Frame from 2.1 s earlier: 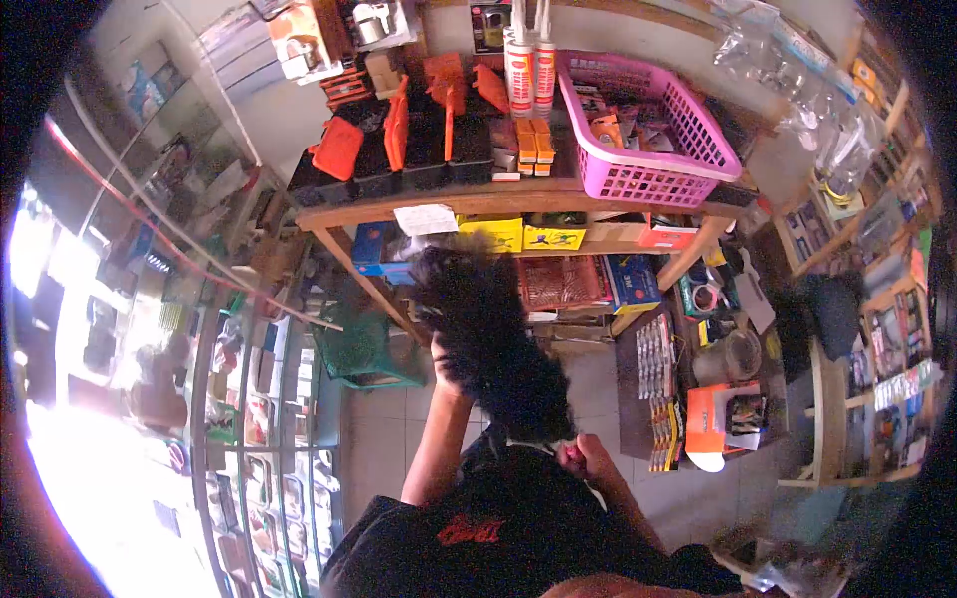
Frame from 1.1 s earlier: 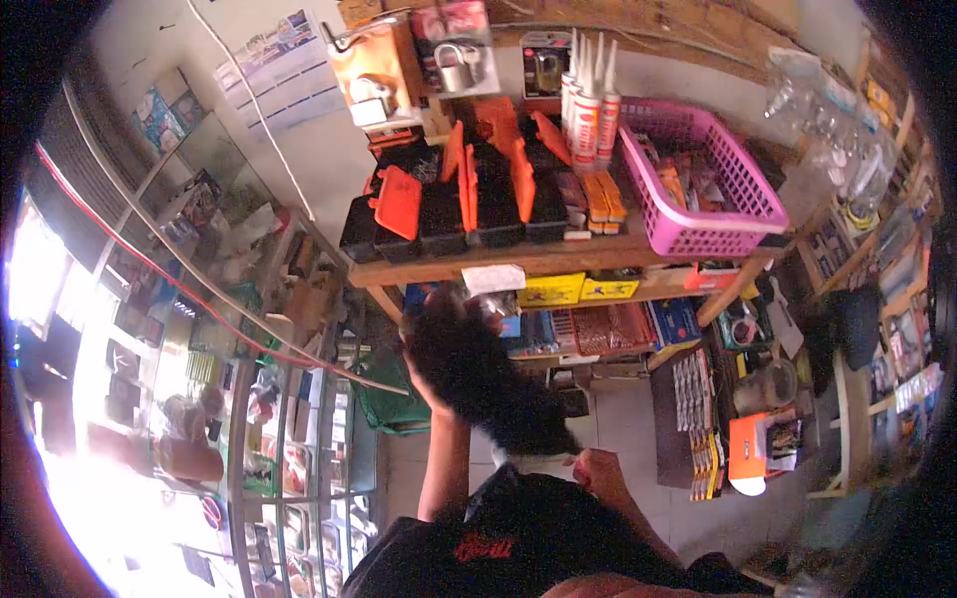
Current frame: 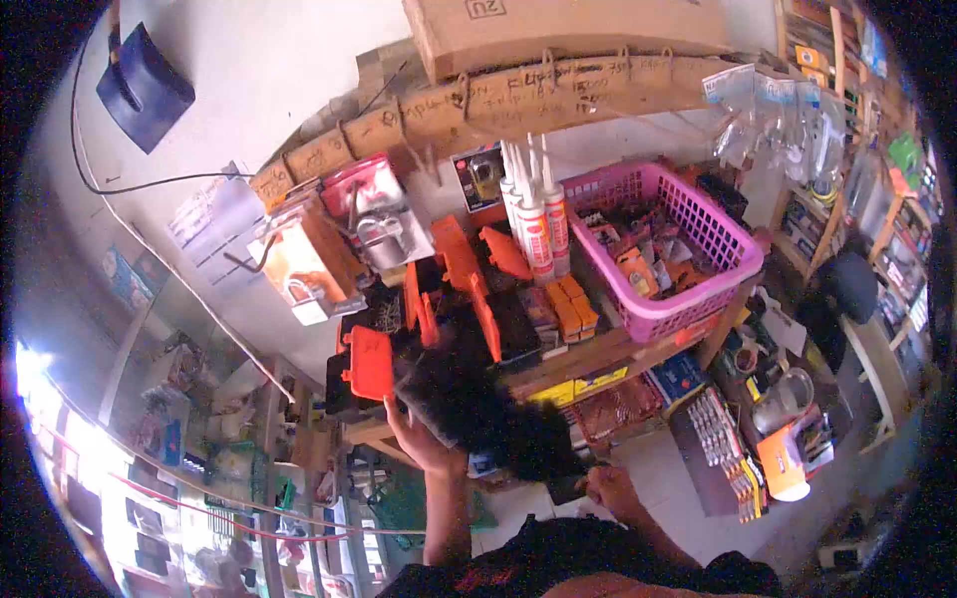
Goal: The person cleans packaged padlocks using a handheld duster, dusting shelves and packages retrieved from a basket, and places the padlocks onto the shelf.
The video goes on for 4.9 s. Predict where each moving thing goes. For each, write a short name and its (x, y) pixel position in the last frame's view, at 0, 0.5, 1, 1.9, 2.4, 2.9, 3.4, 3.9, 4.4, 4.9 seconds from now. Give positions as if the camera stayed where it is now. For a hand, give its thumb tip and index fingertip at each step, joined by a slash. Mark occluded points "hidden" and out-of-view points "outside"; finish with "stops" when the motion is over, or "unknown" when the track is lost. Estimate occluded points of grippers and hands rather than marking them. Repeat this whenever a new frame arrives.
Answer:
black feather duster: (487, 417) (530, 423) (536, 416) (532, 393) (536, 403) (533, 395) (542, 398) (539, 404) (535, 408) (578, 405)
red HONA padlock package: (431, 419) (471, 383) (513, 343) (517, 335) (533, 343) (550, 340) (568, 337) (540, 337) (514, 339) (506, 346)
left hand: (400, 401)/(419, 363) (451, 391)/(477, 347) (474, 357)/(508, 317) (467, 349)/(518, 315) (487, 359)/(538, 315) (488, 359)/(537, 324) (488, 353)/(557, 314) (481, 345)/(542, 311) (469, 347)/(506, 303) (450, 334)/(482, 291)
right hand: (585, 482)/(590, 496) (629, 455)/(636, 471) (634, 470)/(637, 489) (595, 477)/(602, 485) (576, 480)/(583, 485) (590, 471)/(590, 483) (580, 475)/(583, 486) (597, 466)/(589, 486) (602, 472)/(596, 496) (618, 479)/(617, 500)

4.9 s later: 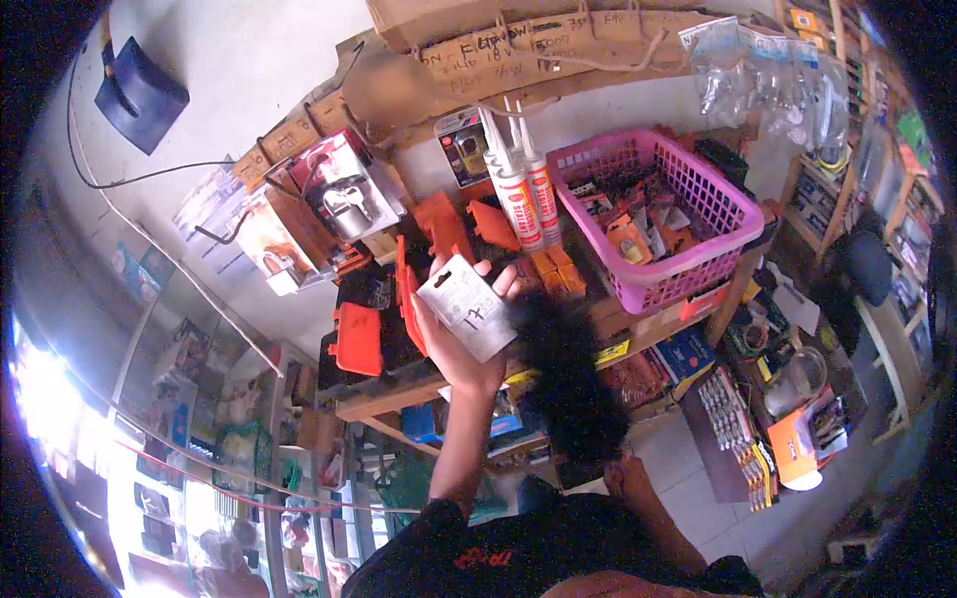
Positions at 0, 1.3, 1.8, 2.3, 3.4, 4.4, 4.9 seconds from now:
black feather duster: (571, 381) (513, 382) (509, 377) (609, 353) (573, 368) (599, 373) (583, 371)
red HONA padlock package: (470, 309) (480, 297) (506, 323) (531, 349) (529, 290) (545, 286) (552, 293)
left hand: (410, 297)/(445, 254) (450, 338)/(482, 295) (464, 327)/(495, 310) (513, 322)/(534, 319) (492, 312)/(538, 285) (530, 300)/(578, 284) (507, 286)/(564, 267)
right hand: (613, 460)/(612, 483) (604, 450)/(590, 480) (607, 473)/(612, 498) (663, 464)/(647, 497) (649, 460)/(639, 476) (639, 471)/(632, 484) (646, 472)/(640, 485)

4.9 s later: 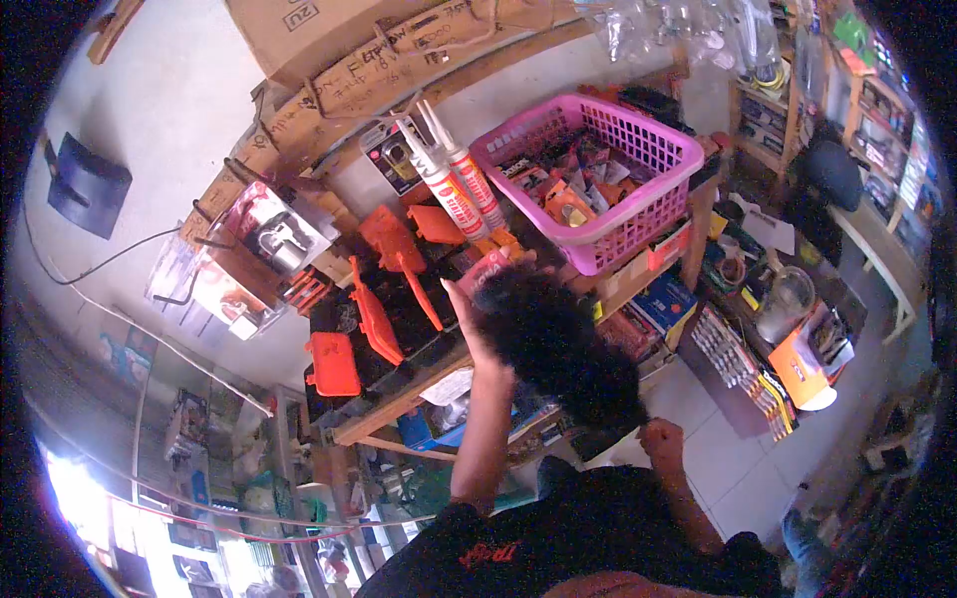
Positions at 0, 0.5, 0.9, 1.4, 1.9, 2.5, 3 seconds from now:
black feather duster: (556, 344) (559, 337) (515, 358) (562, 158) (537, 161) stops
red HONA padlock package: (487, 275) (479, 273) (462, 304) (441, 342) (395, 362) (239, 270) (236, 275)
left hand: (440, 279)/(495, 247) (438, 278)/(499, 245) (411, 299)/(461, 255) (404, 322)/(446, 295) (358, 338)/(398, 313) (281, 379)/(239, 309) (302, 402)/(293, 343)
right hand: (645, 429)/(642, 444) (661, 422)/(659, 435) (641, 421)/(645, 433) (642, 198)/(643, 155) (456, 377)/(448, 326) (245, 309)/(251, 263) (217, 306)/(263, 197)

